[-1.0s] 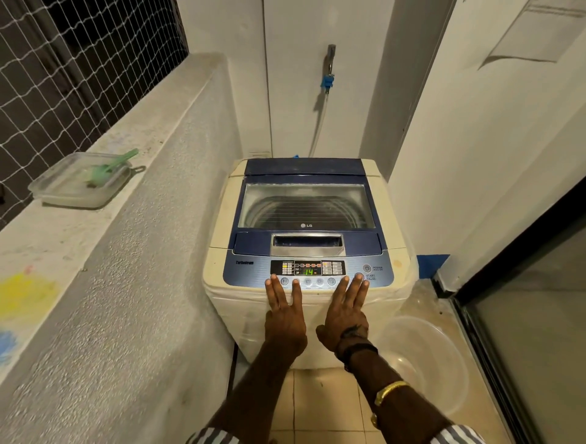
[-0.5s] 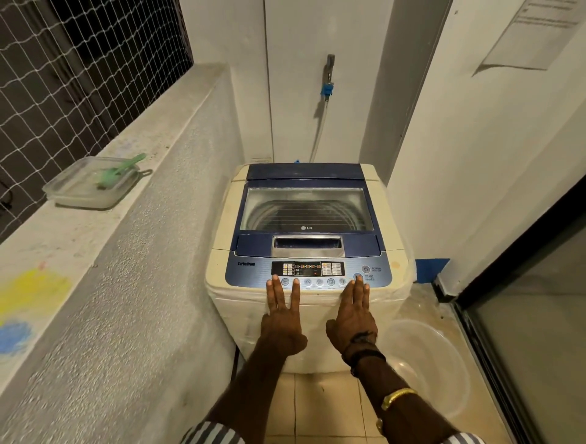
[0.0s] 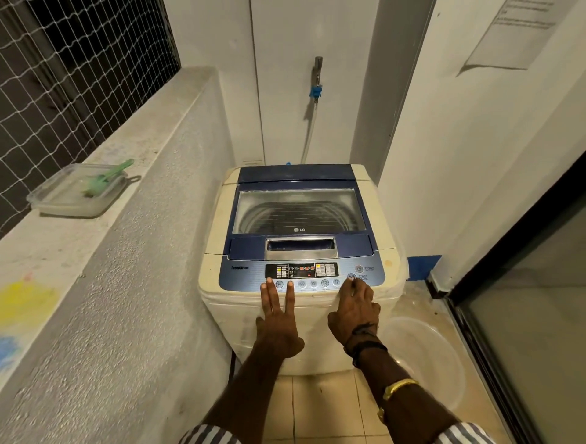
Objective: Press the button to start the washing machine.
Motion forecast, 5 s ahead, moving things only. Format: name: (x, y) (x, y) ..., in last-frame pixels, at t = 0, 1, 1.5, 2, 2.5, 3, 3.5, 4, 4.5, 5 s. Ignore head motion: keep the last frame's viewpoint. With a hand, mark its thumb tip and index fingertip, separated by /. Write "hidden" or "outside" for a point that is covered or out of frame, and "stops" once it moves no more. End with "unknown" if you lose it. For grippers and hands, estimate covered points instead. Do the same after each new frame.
left hand: (302, 338)/(290, 282) (300, 337)/(289, 283) (292, 323)/(275, 282) (283, 318)/(263, 277) (275, 313)/(257, 271) (281, 312)/(258, 268) (282, 316)/(260, 268) (280, 322)/(259, 270) (280, 319)/(259, 267) (282, 315)/(259, 265)
right hand: (334, 313)/(350, 281) (337, 310)/(349, 279) (334, 314)/(346, 275) (330, 316)/(342, 272) (333, 310)/(343, 269) (342, 308)/(346, 264) stops

